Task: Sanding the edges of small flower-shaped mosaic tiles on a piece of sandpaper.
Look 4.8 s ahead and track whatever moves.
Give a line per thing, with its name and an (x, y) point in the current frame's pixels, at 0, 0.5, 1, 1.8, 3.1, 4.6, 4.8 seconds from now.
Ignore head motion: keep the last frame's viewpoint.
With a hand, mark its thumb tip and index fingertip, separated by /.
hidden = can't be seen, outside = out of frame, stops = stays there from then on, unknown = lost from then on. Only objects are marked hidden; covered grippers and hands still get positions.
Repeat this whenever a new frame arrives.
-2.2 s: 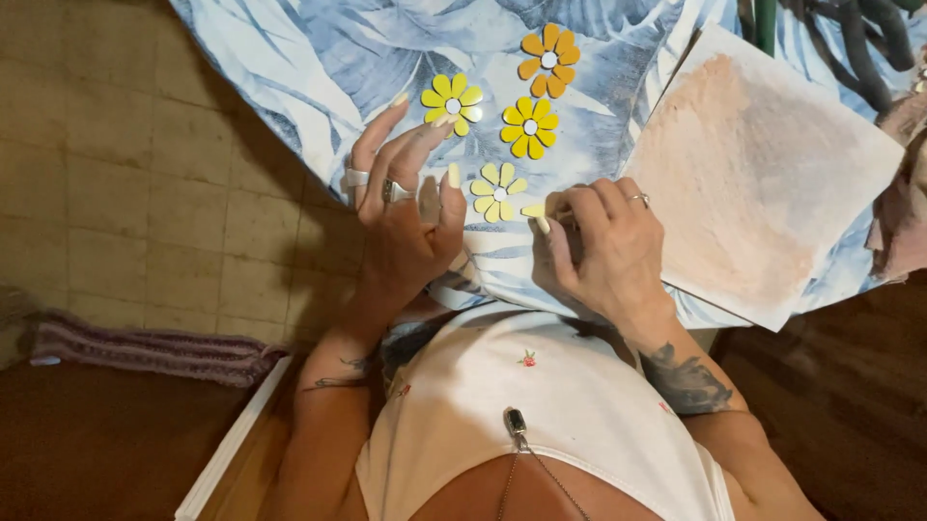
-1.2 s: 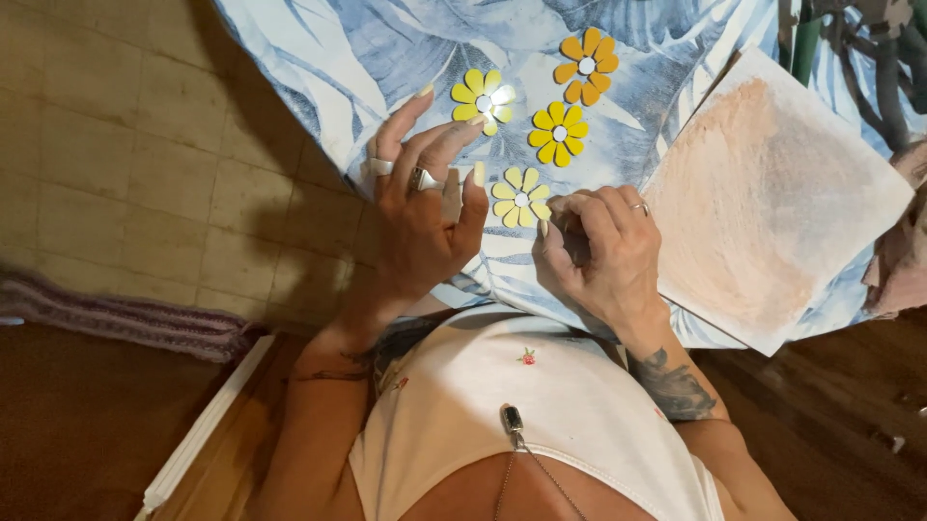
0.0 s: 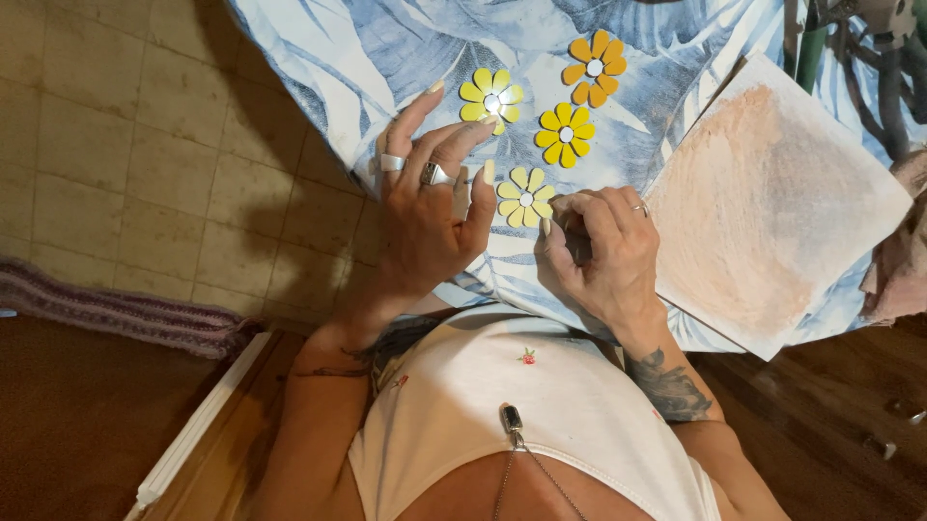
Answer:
left hand: (480, 170)/(491, 127) (481, 170)/(491, 127) (482, 169)/(493, 126) (485, 186)/(494, 165) (487, 184)/(494, 173) (428, 226)/(427, 189) (427, 218)/(421, 190)
right hand: (553, 218)/(560, 206) (551, 220)/(561, 205) (553, 220)/(562, 204) (576, 213)/(584, 203) (579, 210)/(584, 201) (528, 194)/(539, 181) (534, 192)/(518, 154)

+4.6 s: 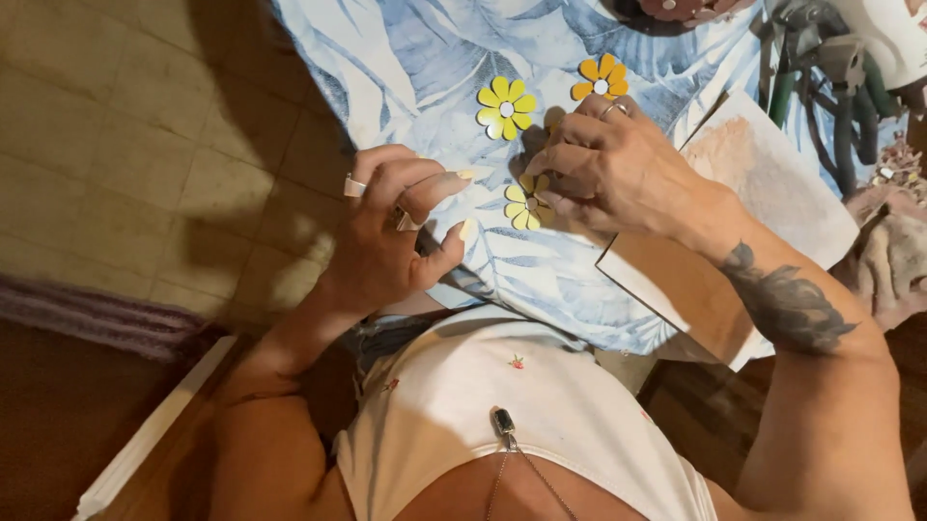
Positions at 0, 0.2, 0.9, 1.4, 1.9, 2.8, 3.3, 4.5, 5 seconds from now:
pale yellow petal tile: (527, 184) (528, 183) (598, 251) (654, 305) (695, 346) hidden hidden hidden hidden
left hand: (457, 220)/(460, 183) (454, 212)/(456, 184) (452, 214)/(463, 186) (630, 323)/(664, 303) (691, 356)/(712, 342) (676, 389)/(722, 340) (650, 384)/(702, 324) (655, 398)/(705, 331) (651, 395)/(719, 331)
right hand: (539, 200)/(548, 190) (543, 201)/(531, 163) (536, 188)/(533, 160) (642, 312)/(662, 289) (685, 343)/(716, 312) (728, 332)/(740, 328) (710, 180)/(708, 193) (727, 238)/(720, 243) (741, 326)/(741, 330)

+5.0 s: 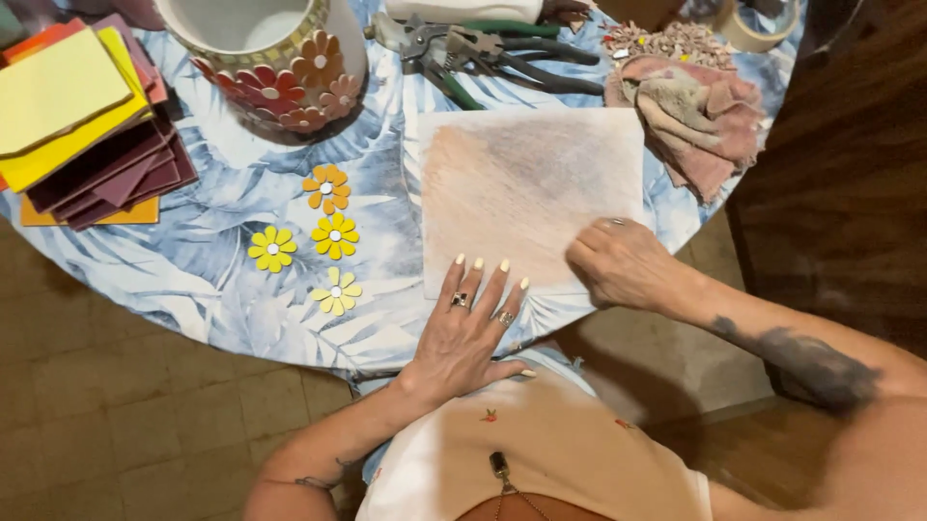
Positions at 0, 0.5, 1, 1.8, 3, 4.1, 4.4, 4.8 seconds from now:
pale yellow petal tile: hidden hidden hidden (543, 187) hidden hidden (522, 220) (516, 224)
left hand: (531, 372)/(524, 286) (529, 370)/(525, 284) (527, 369)/(522, 285) (517, 374)/(496, 288) (504, 377)/(491, 289) (514, 347)/(489, 272) (498, 267)/(492, 223) (501, 251)/(503, 220)
right hand: (576, 261)/(584, 262) (547, 255)/(561, 252) (485, 211)/(496, 211) (549, 183)/(552, 201) (408, 175)/(415, 173) (575, 200)/(579, 205) (530, 214)/(529, 238) (523, 217)/(527, 248)

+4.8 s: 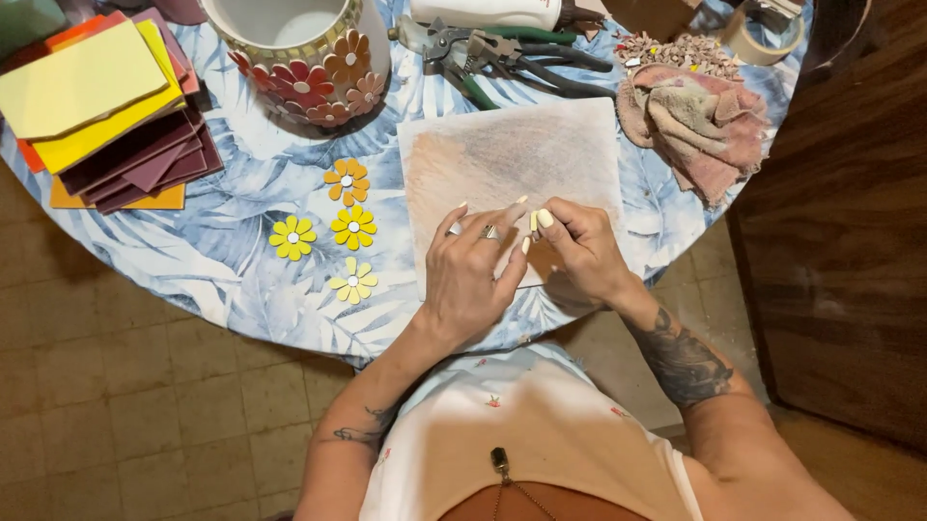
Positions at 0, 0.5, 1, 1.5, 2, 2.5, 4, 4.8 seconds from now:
pale yellow petal tile: (533, 221) (527, 232) (522, 232) (517, 231) (512, 231) (505, 237) hidden hidden
left hand: (519, 246)/(522, 216) (523, 249)/(521, 227) (507, 328)/(496, 271) (509, 341)/(494, 270) (493, 266)/(485, 226) (503, 251)/(498, 234) (503, 347)/(490, 276) (504, 351)/(490, 276)
right hand: (541, 214)/(543, 244) (537, 225)/(542, 258) (553, 246)/(565, 253) (503, 251)/(514, 248) (521, 229)/(531, 241) (513, 224)/(525, 248) (484, 236)/(495, 237) (537, 268)/(545, 258)

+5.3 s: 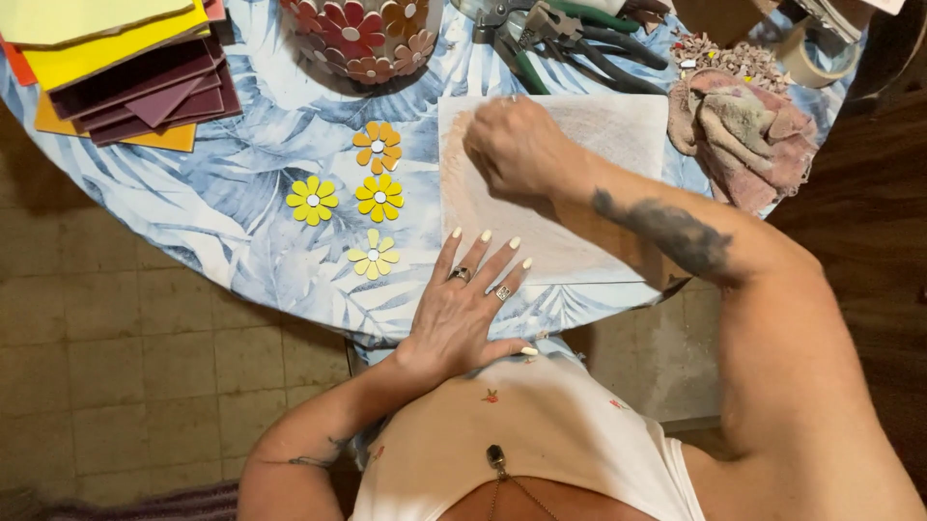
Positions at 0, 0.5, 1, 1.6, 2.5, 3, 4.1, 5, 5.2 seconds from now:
pale yellow petal tile: hidden hidden (570, 230) (569, 241) hidden hidden (549, 265) (559, 235) hidden
left hand: (534, 351)/(526, 266) (538, 318)/(530, 252) (564, 250)/(564, 217) (566, 254)/(566, 236) (537, 335)/(540, 272) (545, 353)/(539, 274) (534, 279)/(550, 260) (551, 248)/(565, 218) (565, 260)/(561, 243)
right hand: (472, 147)/(489, 154) (597, 212)/(611, 211) (579, 226)/(589, 247) (578, 232)/(585, 254) (510, 199)/(518, 201) (587, 249)/(593, 238) (551, 256)/(555, 277) (563, 232)/(564, 259) (575, 239)/(575, 240)

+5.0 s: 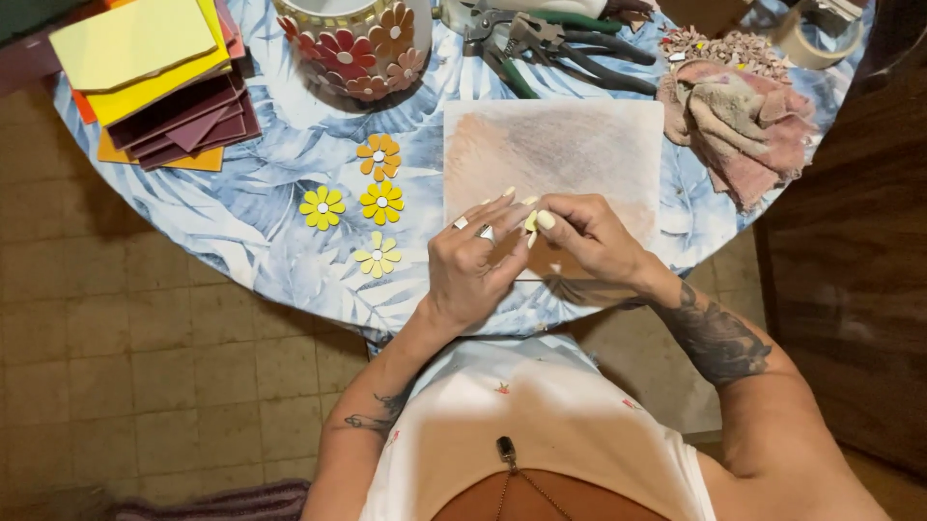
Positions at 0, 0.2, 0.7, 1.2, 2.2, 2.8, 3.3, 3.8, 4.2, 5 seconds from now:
pale yellow petal tile: (532, 221) hidden hidden hidden (568, 223) hidden hidden hidden hidden (559, 234)
left hand: (524, 233)/(533, 204) (542, 246)/(537, 230) (532, 315)/(522, 259) (539, 320)/(532, 258) (544, 327)/(538, 260) (545, 333)/(536, 258) (546, 333)/(534, 259) (547, 335)/(533, 262) (545, 302)/(529, 252) (563, 252)/(562, 225)
right hand: (534, 218)/(541, 245) (552, 226)/(555, 229) (518, 213)/(533, 213) (587, 245)/(598, 249) (574, 219)/(580, 238) (543, 230)/(554, 230) (592, 244)/(599, 244) (474, 164)/(488, 168) (609, 228)/(616, 228) (568, 234)/(556, 240)

